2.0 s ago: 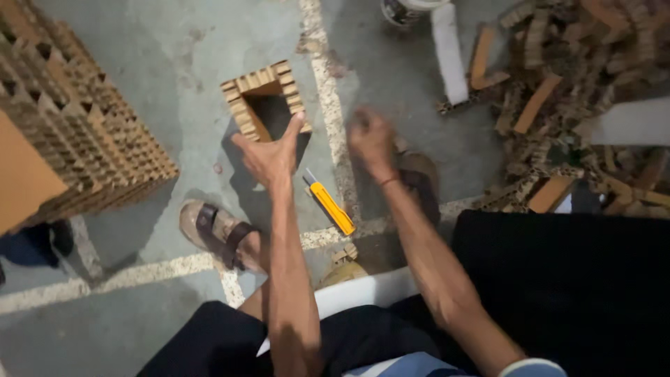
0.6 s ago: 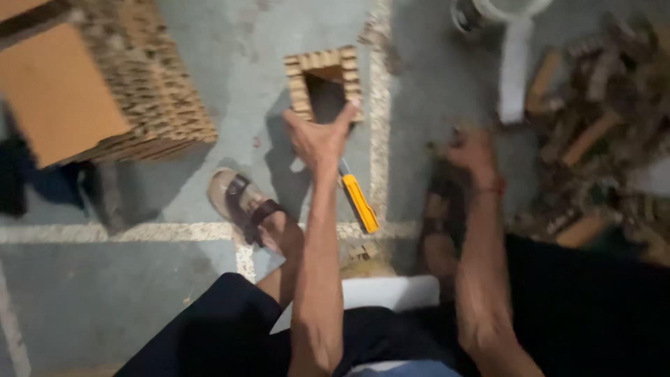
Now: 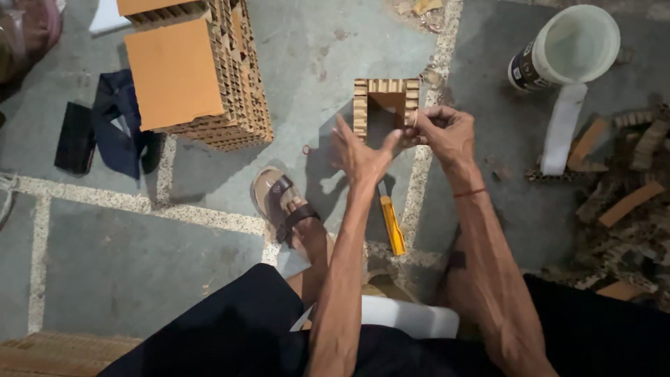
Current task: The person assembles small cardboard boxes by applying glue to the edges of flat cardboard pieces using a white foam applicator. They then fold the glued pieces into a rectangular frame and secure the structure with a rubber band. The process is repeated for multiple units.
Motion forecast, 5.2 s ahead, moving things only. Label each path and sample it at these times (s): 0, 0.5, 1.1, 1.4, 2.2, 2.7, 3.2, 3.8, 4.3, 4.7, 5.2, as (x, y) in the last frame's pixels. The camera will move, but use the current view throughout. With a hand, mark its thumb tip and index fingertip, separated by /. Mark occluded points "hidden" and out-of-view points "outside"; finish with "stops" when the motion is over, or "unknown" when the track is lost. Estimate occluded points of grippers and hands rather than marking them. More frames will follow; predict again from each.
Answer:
folded honeycomb cardboard frame: (385, 105) (385, 105) (382, 107) (387, 110) (381, 115) (387, 107) (392, 108) (393, 109) (378, 129) (379, 124) (389, 131)
thin rubber band: (412, 128) (403, 128) (378, 129) (380, 127) (397, 150) hidden hidden hidden hidden hidden (388, 137)
left hand: (397, 130)/(333, 112) (383, 137)/(386, 129) (338, 123)/(336, 91) (359, 157)/(346, 123) (367, 177)/(356, 166) (402, 106)/(317, 98) (404, 107)/(321, 97) (403, 113)/(322, 96) (381, 165)/(354, 154) (376, 162)/(350, 145) (373, 134)/(365, 125)
right hand: (414, 114)/(414, 117) (436, 118)/(430, 112) (407, 124)/(411, 89) (411, 121)/(423, 99) (404, 106)/(417, 105) (405, 109)/(419, 106) (428, 144)/(427, 135) (427, 138)/(429, 122) (393, 152)/(400, 137) (396, 152)/(412, 133) (395, 140)/(433, 111)

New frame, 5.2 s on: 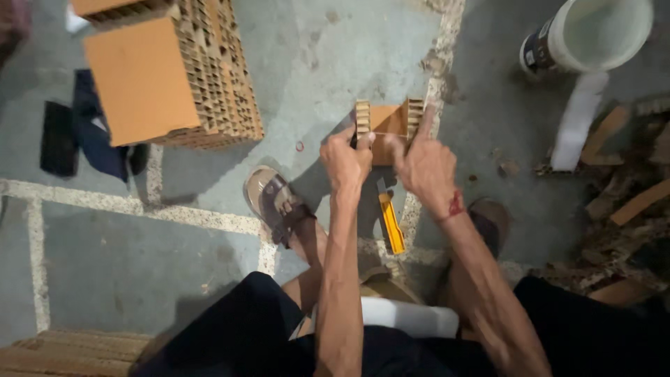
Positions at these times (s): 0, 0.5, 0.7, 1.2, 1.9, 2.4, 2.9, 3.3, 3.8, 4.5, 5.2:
folded honeycomb cardboard frame: (387, 128) (389, 122) (419, 120) outside hidden hidden hidden hidden hidden hidden hidden
three-panel honeycomb cardboard strip: (138, 58) (138, 58) (138, 58) (138, 58) (457, 63) (387, 97) (381, 110) (384, 117) (419, 105) (424, 88) (420, 87)
white foam applicator: (579, 121) (579, 121) (579, 121) (579, 121) (579, 121) (579, 121) outside outside outside (504, 110) (485, 88)
thin rubber band: (386, 134) (391, 130) (420, 125) hidden hidden hidden hidden hidden hidden hidden hidden
left hand: (370, 132)/(361, 122) (373, 129)/(363, 119) (403, 121)/(375, 101) (243, 74)/(111, 58) (385, 150)/(328, 59) (338, 128)/(332, 125) (338, 134)/(336, 137) (338, 130)/(335, 134) (360, 122)/(364, 120) (372, 124)/(368, 116) (372, 131)/(367, 121)
right hand: (393, 137)/(435, 105) (401, 145)/(437, 113) (428, 138)/(442, 132) outside (504, 84)/(488, 60) (553, 113)/(524, 105) outside (609, 3)/outside outside (493, 113)/(494, 101) (466, 109)/(479, 88)

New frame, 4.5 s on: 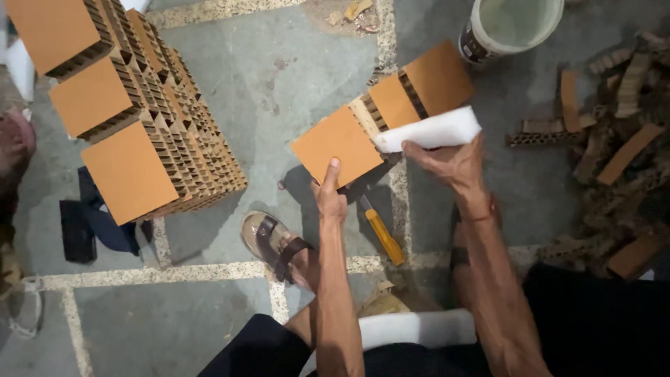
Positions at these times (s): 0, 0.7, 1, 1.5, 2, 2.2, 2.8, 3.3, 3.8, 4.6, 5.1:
three-panel honeycomb cardboard strip: (393, 103) (390, 103) (387, 98) (388, 107) (390, 118) (380, 111) (369, 116) (365, 130) (363, 135) (362, 139) (366, 146)
white foam applicator: (429, 131) (416, 108) (421, 95) (428, 119) (429, 140) (431, 122) (421, 147) outside (528, 1) (432, 111) (426, 82)
left hand: (335, 161)/(331, 153) (337, 166)/(333, 157) (338, 167)/(334, 157) (335, 167)/(330, 156) (330, 166)/(327, 155) (323, 166)/(321, 154) (313, 167)/(312, 156) (382, 154)/(346, 107) (378, 154)/(350, 103) (381, 166)/(348, 106) (375, 173)/(348, 113)
right hand: (420, 135)/(424, 122) (405, 133)/(416, 108) (400, 114)/(411, 94) (413, 133)/(420, 116) (418, 156)/(419, 135) (414, 144)/(421, 119) (406, 164)/(416, 140) (534, 11)/outside outside (410, 118)/(420, 107) (400, 100)/(415, 86)

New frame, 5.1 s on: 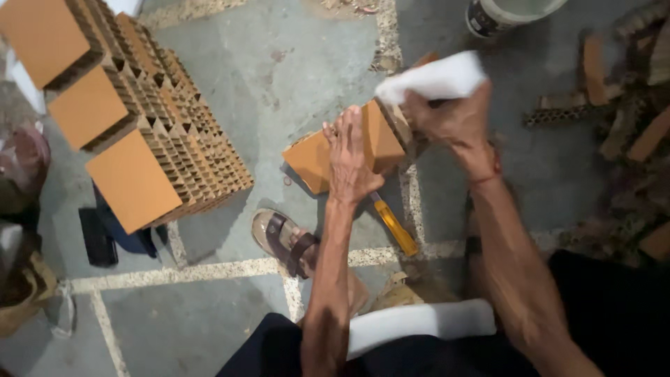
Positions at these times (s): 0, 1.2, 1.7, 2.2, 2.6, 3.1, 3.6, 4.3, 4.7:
three-panel honeycomb cardboard strip: (377, 136) (373, 141) (364, 137) (361, 138) (352, 134) (342, 136) (349, 126) (349, 120) (348, 117)
white foam applicator: (432, 80) (428, 76) (455, 68) (439, 90) (435, 126) outside outside (480, 58) (406, 95)
left hand: (384, 169)/(352, 110) (390, 172)/(344, 118) (385, 161)/(331, 115) (383, 161)/(331, 117) (375, 156)/(315, 115) (358, 159)/(324, 127) (307, 177)/(284, 176) (320, 165)/(279, 167) (323, 165)/(281, 169)
right hand: (406, 97)/(423, 80) (408, 97)/(421, 85) (422, 97)/(431, 77) (416, 117)/(425, 90) (419, 140)/(428, 115) outside outside (461, 71)/(477, 47) (391, 107)/(400, 101)

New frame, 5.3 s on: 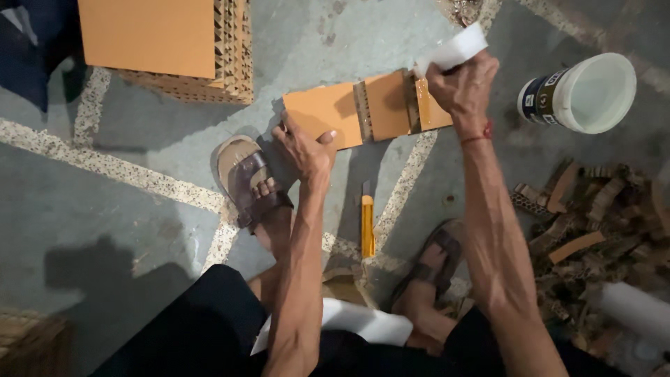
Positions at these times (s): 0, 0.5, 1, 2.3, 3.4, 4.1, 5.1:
white foam applicator: (452, 50) (476, 124) (458, 92) (369, 65) (391, 136) (495, 164) (569, 167)
left hand: (332, 136)/(287, 112) (334, 135)/(289, 116) (335, 136)/(291, 119) (332, 136)/(302, 115) (328, 139)/(297, 117) (325, 138)/(296, 121) (315, 131)/(287, 121)
right hand: (437, 66)/(448, 61) (457, 130)/(464, 117) (448, 108)/(454, 95) (356, 76)/(367, 84) (379, 145)/(385, 133) (467, 157)/(460, 156) (448, 115)/(468, 108)

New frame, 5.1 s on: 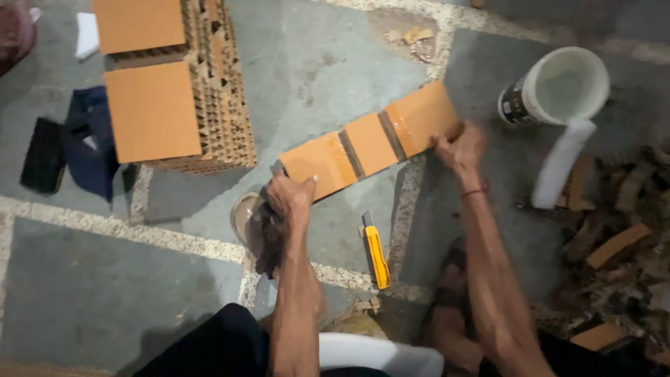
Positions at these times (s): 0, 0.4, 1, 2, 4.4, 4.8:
three-panel honeycomb cardboard strip: (370, 143) (367, 137) (367, 131) (379, 112) (376, 146) (376, 146)
left hand: (314, 176)/(290, 173) (341, 145)/(314, 131) (357, 135)/(334, 119) (362, 143)/(329, 122) (358, 146)/(296, 134) (415, 200)/(413, 182)
right hand: (434, 134)/(453, 123) (401, 143)/(415, 121) (388, 141)/(404, 121) (387, 158)/(412, 126) unknown

